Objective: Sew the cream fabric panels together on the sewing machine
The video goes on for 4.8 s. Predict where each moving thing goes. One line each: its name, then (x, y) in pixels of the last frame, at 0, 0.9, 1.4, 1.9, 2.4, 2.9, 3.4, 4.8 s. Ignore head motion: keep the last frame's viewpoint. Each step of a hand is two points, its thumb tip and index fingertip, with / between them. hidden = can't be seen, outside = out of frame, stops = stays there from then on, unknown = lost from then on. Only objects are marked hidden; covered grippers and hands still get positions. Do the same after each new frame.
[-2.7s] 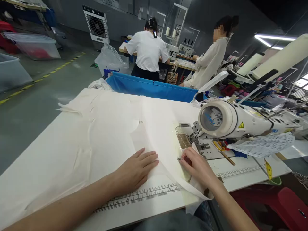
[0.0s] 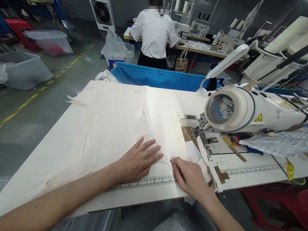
cream fabric panel: (125, 130) (130, 131) (123, 133) (115, 135) (116, 130) (116, 129) (118, 128) (121, 128)
small flat metal tool: (172, 161) (172, 155) (168, 150) (164, 145) (161, 141) (160, 141) (165, 142) (165, 141)
left hand: (151, 165)/(163, 155) (157, 166)/(165, 154) unknown
right hand: (176, 164)/(172, 165) (173, 156)/(171, 158) unknown

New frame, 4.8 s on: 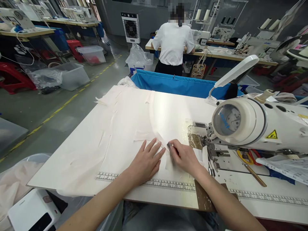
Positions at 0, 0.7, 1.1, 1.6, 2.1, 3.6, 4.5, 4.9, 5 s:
small flat metal tool: (168, 145) (169, 150) (167, 143) (166, 141) (169, 147) (165, 139) stops
left hand: (159, 159)/(166, 149) (160, 160)/(165, 150) (159, 154)/(163, 144) (159, 154)/(164, 145) (160, 155)/(165, 146) (156, 151)/(161, 142) (157, 153)/(163, 143) (158, 155)/(164, 145) (158, 155)/(164, 145)
right hand: (172, 146)/(169, 147) (173, 152)/(171, 153) (170, 146)/(169, 147) (168, 142)/(166, 143) (171, 147)/(170, 150) (166, 140)/(165, 141) (170, 140)/(168, 141) (167, 142)/(165, 143) (167, 142)/(166, 144)

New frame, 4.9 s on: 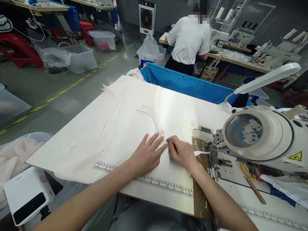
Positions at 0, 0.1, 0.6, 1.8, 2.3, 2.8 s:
small flat metal tool: (168, 141) (168, 141) (170, 145) (172, 140) (176, 137) (171, 139)
left hand: (160, 154)/(166, 145) (160, 154)/(167, 145) (160, 151)/(166, 142) (163, 152)/(169, 144) (167, 152)/(170, 143) (168, 153)/(171, 144)
right hand: (171, 142)/(168, 143) (171, 143)/(168, 144) (174, 146)/(172, 148) (175, 142)/(173, 142) (179, 139)/(178, 141) (174, 140)/(172, 141)

